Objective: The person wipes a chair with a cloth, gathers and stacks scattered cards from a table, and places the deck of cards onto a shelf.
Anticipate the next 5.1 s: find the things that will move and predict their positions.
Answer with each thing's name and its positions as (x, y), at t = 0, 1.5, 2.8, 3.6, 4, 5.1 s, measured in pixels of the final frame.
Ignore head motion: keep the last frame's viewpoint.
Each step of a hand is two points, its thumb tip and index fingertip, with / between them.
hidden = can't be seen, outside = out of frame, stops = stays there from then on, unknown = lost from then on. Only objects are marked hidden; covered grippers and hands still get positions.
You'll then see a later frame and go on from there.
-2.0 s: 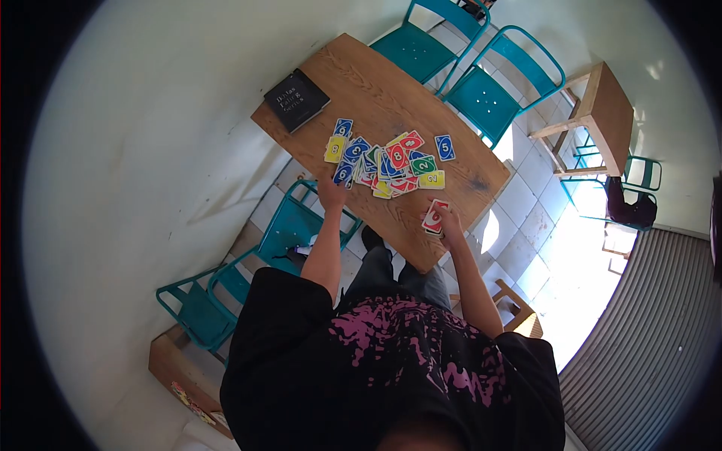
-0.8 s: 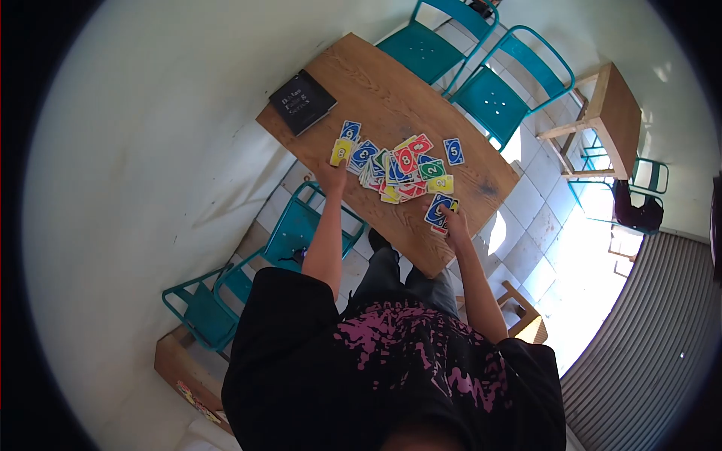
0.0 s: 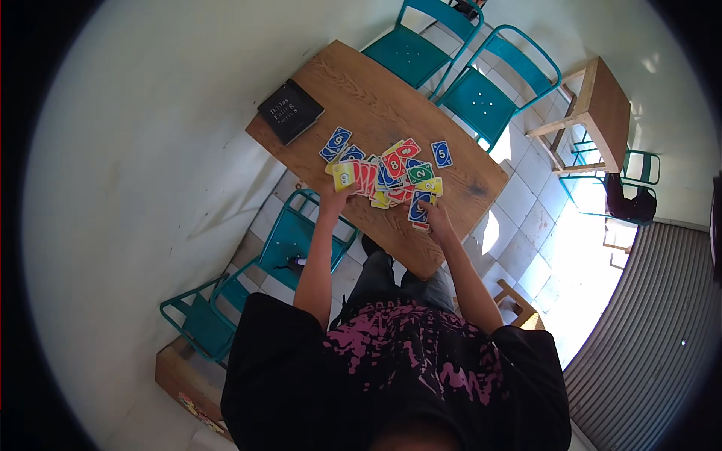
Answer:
stack of UNO cards: (422, 213) (430, 221) (436, 231) (420, 210) (436, 218) (419, 213)
yellow number card: (343, 175) (430, 218) hidden hidden hidden hidden
blue 9 card: (338, 140) (338, 141) (436, 229) hidden hidden hidden
blue 3 card: (352, 157) (352, 157) (354, 155) (421, 206) (436, 217) (419, 214)
blue skip card: hidden hidden hidden (350, 160) (351, 158) (362, 169)
left hand: (357, 185)/(354, 184) (335, 151)/(327, 152) (345, 161)/(337, 155) (412, 209)/(410, 212) (352, 170)/(347, 172) (364, 180)/(365, 184)
right hand: (421, 198)/(414, 196) (426, 209)/(422, 204) (440, 206)/(434, 208) (423, 188)/(416, 188) (440, 192)/(433, 198) (420, 186)/(413, 192)

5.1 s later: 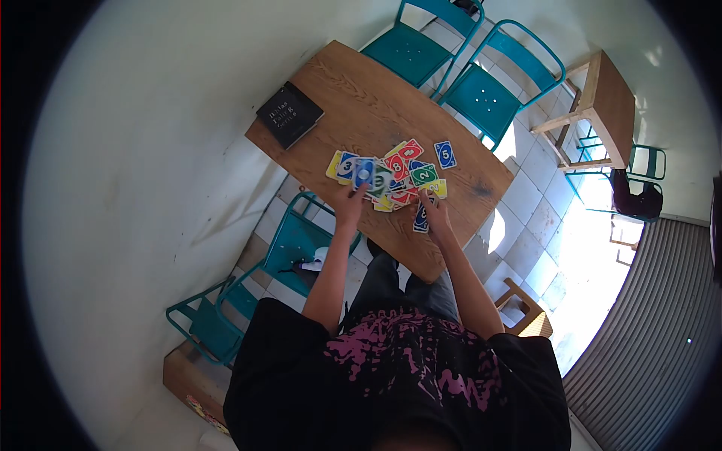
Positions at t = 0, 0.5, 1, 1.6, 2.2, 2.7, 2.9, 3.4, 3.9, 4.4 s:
stack of UNO cards: (423, 218) (431, 216) (431, 225) (407, 220) (436, 224) (417, 223) (427, 222) (428, 234) (442, 229) (451, 230)
blue skip card: (363, 174) (433, 211) (431, 223) hidden hidden hidden hidden hidden hidden hidden
blue 3 card with white oval: (347, 166) (347, 166) (350, 165) (404, 213) (437, 221) hidden hidden hidden hidden hidden
yellow number card: (335, 166) (335, 166) (335, 166) (335, 166) (339, 165) (410, 214) (427, 220) (432, 236) (446, 228) (459, 228)
left hand: (366, 184)/(367, 188) (389, 194)/(385, 194) (350, 177)/(341, 174) (409, 228)/(407, 228) (336, 171)/(327, 168) (409, 225)/(407, 222) (416, 234)/(409, 216) (436, 254)/(435, 215) (432, 230)/(422, 203) (394, 184)/(384, 178)
right hand: (423, 190)/(416, 195) (430, 195)/(425, 192) (431, 201)/(426, 210) (405, 202)/(399, 199) (438, 213)/(434, 203) (417, 200)/(413, 196) (427, 198)/(420, 197) (434, 206)/(415, 214) (443, 208)/(432, 214) (454, 210)/(447, 216)

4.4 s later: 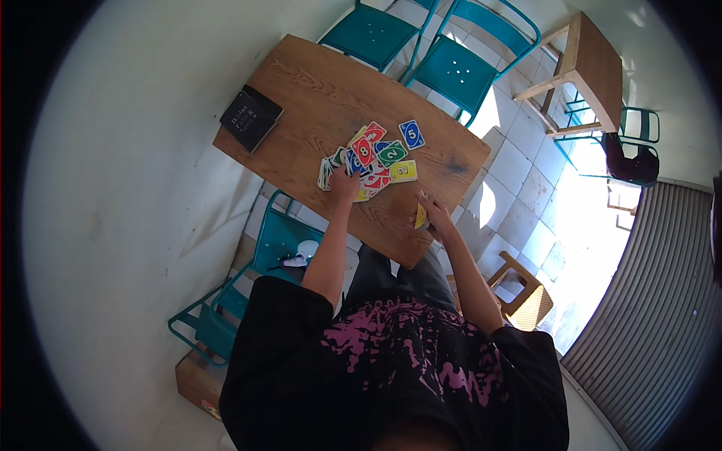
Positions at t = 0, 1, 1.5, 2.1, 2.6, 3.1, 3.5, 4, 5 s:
stack of UNO cards: (421, 214) (403, 207) (395, 205) (395, 206) (407, 205) (411, 215) (396, 213) (436, 207) (448, 173)
bunch of blue and yellow cards: (355, 163) (395, 198) (386, 198) (392, 202) (406, 204) (411, 215) hidden hidden hidden
red 8 card: (363, 151) (363, 151) (363, 151) (363, 151) (363, 151) (359, 155) (396, 210) (436, 207) hidden
green 2 card: (391, 154) (391, 154) (391, 154) (391, 154) (391, 154) (391, 154) (391, 154) (391, 151) (445, 171)
left hand: (359, 172)/(349, 167) (387, 203)/(386, 199) (380, 201)/(376, 195) (386, 201)/(385, 200) (372, 188)/(372, 189) (360, 165)/(346, 160) (392, 222)/(391, 218) (387, 172)/(378, 167) (438, 169)/(434, 170)
right hand: (420, 193)/(416, 199) (399, 187)/(399, 186) (396, 185)/(393, 185) (395, 190)/(393, 184) (407, 185)/(402, 185) (409, 191)/(406, 199) (393, 196)/(392, 195) (429, 188)/(428, 193) (443, 158)/(437, 154)

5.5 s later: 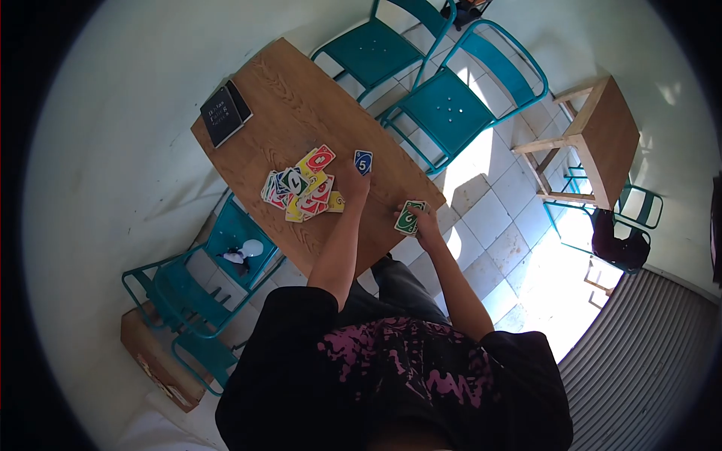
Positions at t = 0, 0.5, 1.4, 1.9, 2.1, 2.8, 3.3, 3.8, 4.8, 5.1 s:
stack of UNO cards: (410, 218) (400, 219) (385, 211) (387, 219) (396, 216) (406, 222) (378, 220) (371, 228) (339, 246) (337, 243)
green 2 card: (410, 216) (400, 218) (385, 208) hidden hidden hidden hidden hidden hidden hidden
blue 5 card: (362, 163) (344, 166) (350, 198) (380, 208) (394, 211) (406, 220) hidden hidden hidden hidden
green 7 card: hidden hidden (355, 172) (355, 172) (355, 172) (358, 183) (372, 219) (366, 230) (332, 247) (330, 244)
green 7 card with white oval: (294, 180) (294, 180) (294, 180) (294, 180) (294, 180) (294, 180) (294, 180) (294, 180) (285, 183) (278, 180)
left hand: (369, 171)/(354, 166) (346, 173)/(339, 173) (359, 207)/(355, 206) (383, 218)/(375, 213) (377, 208)/(368, 202) (364, 193)/(353, 184) (383, 223)/(378, 213) (313, 207)/(308, 202) (287, 185)/(284, 177) (279, 181)/(277, 177)
right hand: (410, 207)/(408, 199) (399, 207)/(397, 198) (369, 203)/(375, 188) (380, 202)/(379, 195) (395, 200)/(392, 194) (406, 199)/(402, 205) (372, 209)/(371, 202) (366, 206)/(365, 214) (345, 224)/(341, 226) (344, 219)/(339, 221)

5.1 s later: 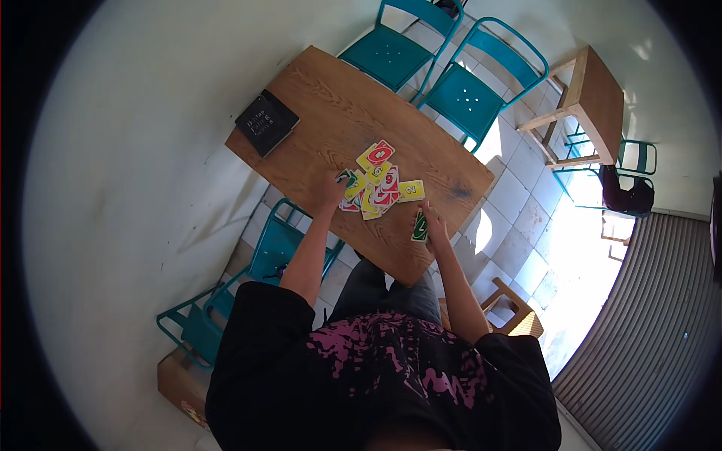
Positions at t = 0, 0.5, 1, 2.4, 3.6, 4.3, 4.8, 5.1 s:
stack of UNO cards: (421, 227) (406, 221) (420, 235) (412, 225) (411, 224) (434, 227) (435, 224) (429, 221)
green 7 card with white oval: (346, 178) (403, 214) (420, 234) hidden hidden hidden hidden hidden
yellow UNO card: hidden (352, 186) (354, 186) (402, 214) (414, 218) (439, 223) (441, 220) (434, 219)
left hand: (349, 179)/(344, 176) (406, 214)/(404, 207) (367, 199)/(360, 194) (402, 214)/(397, 211) (398, 221)/(398, 225) (379, 182)/(371, 166) (375, 175)/(371, 163) (368, 177)/(360, 164)
right hand: (425, 202)/(417, 206) (414, 197)/(405, 195) (424, 213)/(416, 215) (411, 206)/(407, 203) (416, 202)/(408, 202) (438, 207)/(432, 207) (440, 204)/(432, 204) (438, 202)/(429, 201)

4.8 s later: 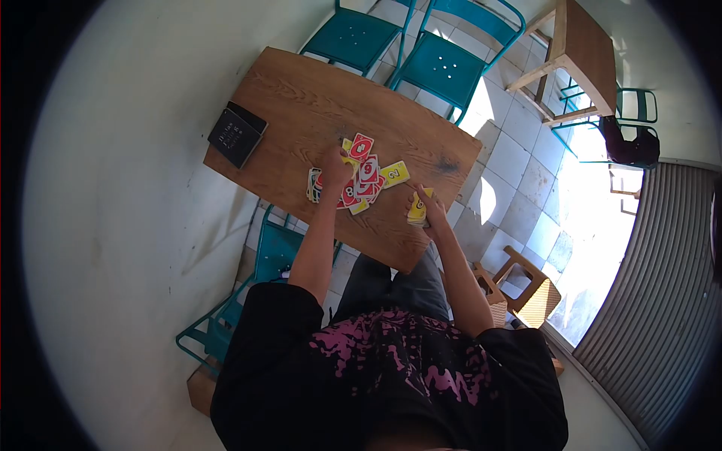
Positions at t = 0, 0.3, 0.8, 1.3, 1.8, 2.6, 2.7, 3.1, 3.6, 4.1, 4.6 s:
stack of UNO cards: (420, 207) (412, 205) (419, 208) (440, 213) (428, 207) (393, 221) (394, 217) (388, 219) (374, 214) (383, 214) (380, 209)
yellow 5 card: (347, 154) (343, 156) (422, 203) (444, 211) (431, 205) hidden hidden hidden hidden hidden hidden
yellow +2 card: (395, 174) (395, 174) (395, 174) (394, 171) (410, 182) (393, 218) (395, 214) (389, 216) hidden hidden hidden
yellow card with white oval: (359, 206) (359, 206) (359, 206) (359, 206) (359, 206) (359, 206) (359, 206) (344, 200) (374, 207) (384, 209) (381, 204)
left hand: (352, 165)/(345, 153) (342, 169)/(332, 158) (401, 201)/(392, 185) (388, 169)/(386, 163) (407, 183)/(401, 178) (385, 222)/(372, 202) (359, 211)/(348, 205) (345, 211)/(343, 216) (352, 219)/(353, 226) unknown
right hand: (421, 186)/(414, 186) (419, 184)/(410, 183) (417, 196)/(417, 191) (449, 193)/(440, 194) (446, 185)/(430, 189) (394, 194)/(384, 206) (397, 192)/(386, 203) (390, 194)/(383, 204) (366, 207)/(363, 203) (378, 209)/(375, 196) (374, 201)/(371, 197)

